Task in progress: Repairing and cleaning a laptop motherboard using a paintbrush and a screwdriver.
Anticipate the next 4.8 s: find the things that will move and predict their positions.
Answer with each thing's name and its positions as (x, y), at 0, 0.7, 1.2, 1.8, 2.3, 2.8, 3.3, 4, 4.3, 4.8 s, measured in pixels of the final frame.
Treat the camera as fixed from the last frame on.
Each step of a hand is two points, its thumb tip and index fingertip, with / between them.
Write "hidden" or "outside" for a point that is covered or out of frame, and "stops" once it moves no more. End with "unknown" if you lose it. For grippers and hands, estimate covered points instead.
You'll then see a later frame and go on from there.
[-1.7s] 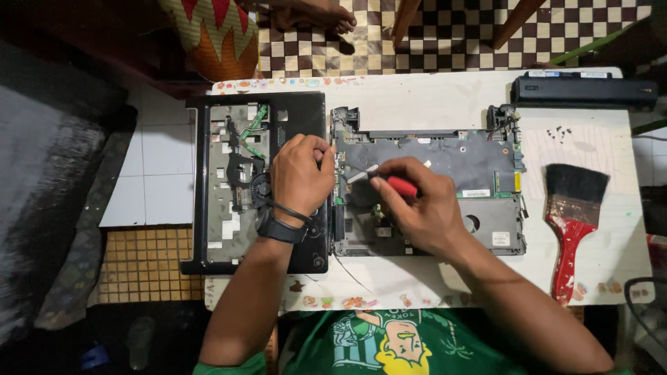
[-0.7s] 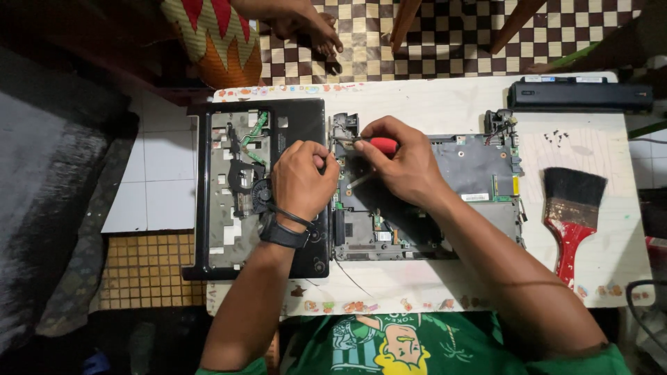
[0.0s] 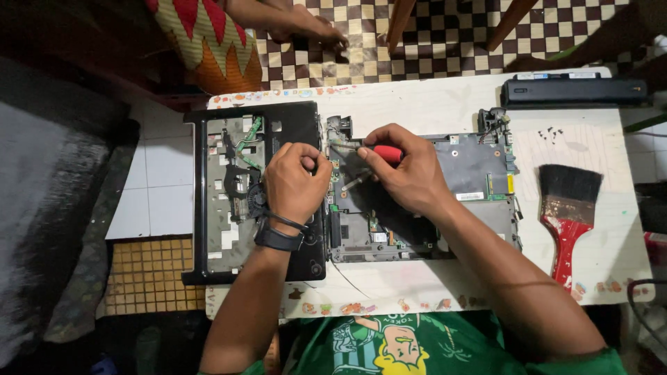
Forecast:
red-handled screwdriver: (372, 150) (383, 180) (497, 200) (543, 186) (575, 212) stops
red-handled paintbrush: (567, 224) (567, 224) (567, 224) (567, 224) (567, 224) (572, 229) (578, 233) (528, 233) (472, 199) (486, 182)
long black plastic trim strip: (325, 187) (326, 182) (322, 179) (319, 177) (320, 176) (320, 177) (322, 183) (338, 184) (373, 197) (372, 178)
left hand: (321, 161)/(316, 162) (322, 152)/(318, 151) (314, 148)/(315, 134) (314, 150)/(319, 138) (315, 152)/(320, 139) (315, 152)/(324, 140) (319, 153)/(330, 142) (340, 163)/(348, 145) (376, 181)/(387, 164) (379, 173)/(386, 151)
right hand: (361, 151)/(365, 142) (367, 176)/(367, 169) (460, 192)/(455, 173) (531, 214)/(527, 195) (556, 216)/(558, 207) (560, 224)/(602, 213) (558, 242)/(587, 217) (513, 251)/(535, 198) (475, 221)/(487, 167) (484, 199)/(497, 133)

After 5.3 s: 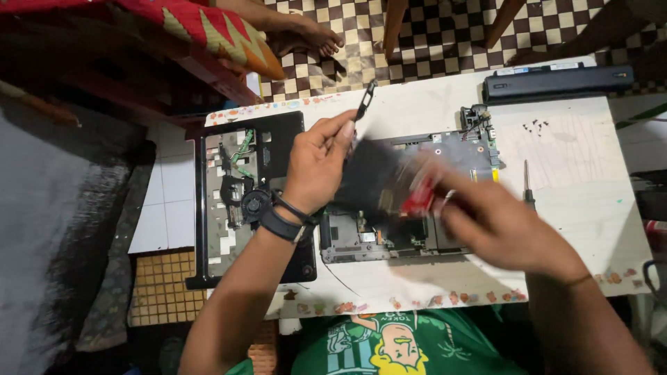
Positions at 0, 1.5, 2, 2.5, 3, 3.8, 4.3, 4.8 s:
red-handled paintbrush: (422, 196) (407, 222) (440, 206) (418, 229) (471, 170) (444, 156) (409, 256) (445, 140)
long black plastic trim strip: (341, 146) (331, 131) (317, 131) (337, 155) (334, 139) (326, 130) (352, 154) (364, 167)
left hand: (350, 129)/(355, 112) (325, 100)/(335, 86) (297, 117)/(298, 121) (324, 153)/(317, 149) (315, 142)/(308, 140) (309, 116)/(305, 111) (351, 113)/(365, 110) (364, 129)/(384, 128)
right hand: (442, 208)/(412, 156) (448, 232)/(416, 175) (464, 228)/(459, 167) (435, 239)/(424, 170) (472, 185)/(489, 120) (520, 179)/(477, 154) (458, 244)/(431, 237) (484, 132)/(475, 120)

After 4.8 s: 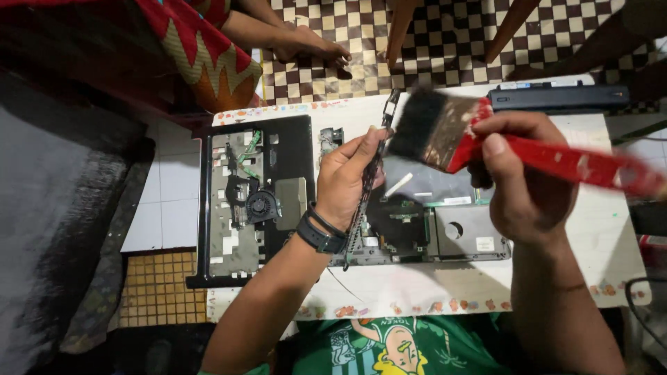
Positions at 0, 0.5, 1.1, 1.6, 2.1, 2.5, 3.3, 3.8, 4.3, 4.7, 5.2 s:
red-handled paintbrush: (488, 142) (477, 150) (467, 118) (490, 112) (496, 152) (464, 204) (478, 176) (524, 120) (476, 182) (495, 153) (489, 164)
long black plastic trim strip: (371, 172) (371, 177) (377, 193) (414, 174) (372, 144) (390, 155) (390, 152) (390, 156) (387, 162) (387, 154) (388, 157)
left hand: (373, 134)/(392, 135) (379, 143)/(389, 139) (388, 166)/(397, 158) (396, 219)/(395, 195) (341, 203)/(346, 187) (355, 213)/(361, 197) (358, 208)/(367, 225) (355, 214)/(367, 216) (355, 214)/(362, 197) (357, 212)/(369, 206) (355, 213)/(364, 198)
right hand: (493, 142)/(484, 130) (479, 146)/(468, 141) (463, 119)/(458, 120) (469, 120)/(495, 104) (516, 159)/(497, 144) (467, 212)/(446, 206) (479, 192)/(461, 185) (521, 135)/(515, 124) (482, 193)/(467, 191) (502, 167)/(487, 157) (493, 180)/(479, 179)

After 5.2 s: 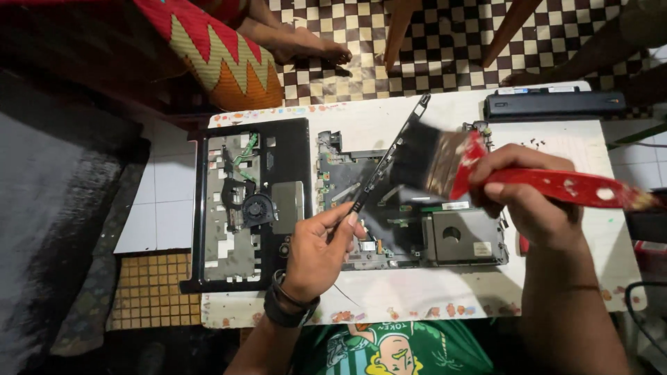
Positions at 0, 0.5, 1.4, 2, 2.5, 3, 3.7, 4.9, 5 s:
red-handled paintbrush: (488, 171) (519, 131) (481, 167) (512, 137) (492, 175) (518, 131) (458, 227) (488, 165) (506, 133)
left hand: (353, 218)/(362, 203) (354, 218)/(363, 203) (356, 217)/(366, 203) (356, 219)/(364, 204) (356, 217)/(367, 206) (358, 220)/(369, 210) (360, 217)/(363, 200) (351, 219)/(366, 218) (353, 219)/(363, 208)
right hand: (492, 186)/(477, 185) (514, 155)/(510, 135) (481, 190)/(470, 177) (503, 157)/(504, 141) (496, 196)/(481, 184) (503, 148)/(500, 134) (461, 248)/(451, 247) (490, 178)/(479, 167) (510, 146)/(500, 133)

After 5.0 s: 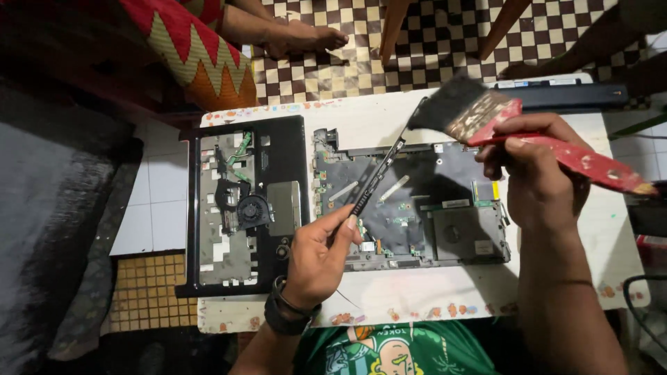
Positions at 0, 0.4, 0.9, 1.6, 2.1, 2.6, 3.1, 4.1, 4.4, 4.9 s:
red-handled paintbrush: (509, 131) (469, 196) (442, 236) (496, 139) (425, 228) (478, 183) (530, 126) (447, 196) (471, 197) (502, 169)
long black plastic trim strip: (382, 167) (382, 158) (376, 158) (421, 188) (369, 161) (376, 170) (376, 175) (328, 203) (314, 165) (378, 168)
left hand: (351, 221)/(361, 209) (351, 217)/(357, 200) (343, 215)/(355, 199) (376, 239)/(377, 214) (345, 216)/(346, 204) (348, 222)/(349, 206) (346, 227)/(355, 220) (402, 217)/(405, 197) (353, 198)/(371, 206) (353, 219)/(366, 235)
right hand: (512, 144)/(502, 131) (472, 211)/(457, 205) (449, 252)/(431, 244) (463, 145)/(490, 145) (435, 249)/(419, 224) (480, 193)/(468, 196) (527, 128)/(520, 136) (430, 207)/(448, 209) (457, 206)/(450, 201) (499, 193)/(493, 178)

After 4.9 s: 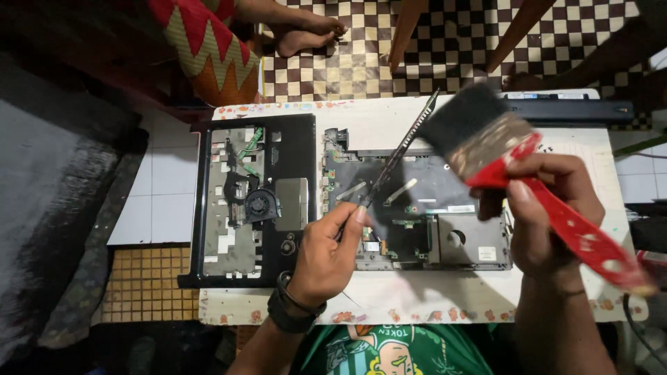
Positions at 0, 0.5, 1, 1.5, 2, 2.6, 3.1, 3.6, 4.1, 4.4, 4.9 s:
red-handled paintbrush: (515, 172) (509, 169) (475, 203) (544, 132) (473, 212) (468, 210) (503, 160) (463, 213) (473, 175) (493, 156) (490, 148)
long black plastic trim strip: (390, 167) (393, 180) (380, 183) (377, 177) (378, 174) (374, 185) (377, 183) (367, 182) (367, 179) (376, 173) (412, 193)
left hand: (363, 215)/(374, 232) (361, 225)/(371, 239) (359, 220)/(369, 231) (348, 218)/(360, 231) (349, 215)/(350, 217) (350, 220)/(353, 224) (350, 220)/(353, 223) (337, 219)/(338, 209) (334, 224)/(338, 201) (345, 223)/(345, 200) (361, 234)/(373, 217)
right hand: (511, 196)/(505, 181) (507, 183)/(501, 178) (482, 201)/(474, 194) (547, 131)/(547, 121) (481, 209)/(467, 197) (483, 200)/(466, 193) (499, 177)/(485, 161) (463, 219)/(475, 174) (468, 193)/(465, 158) (491, 170)/(494, 138) (478, 154)/(487, 149)

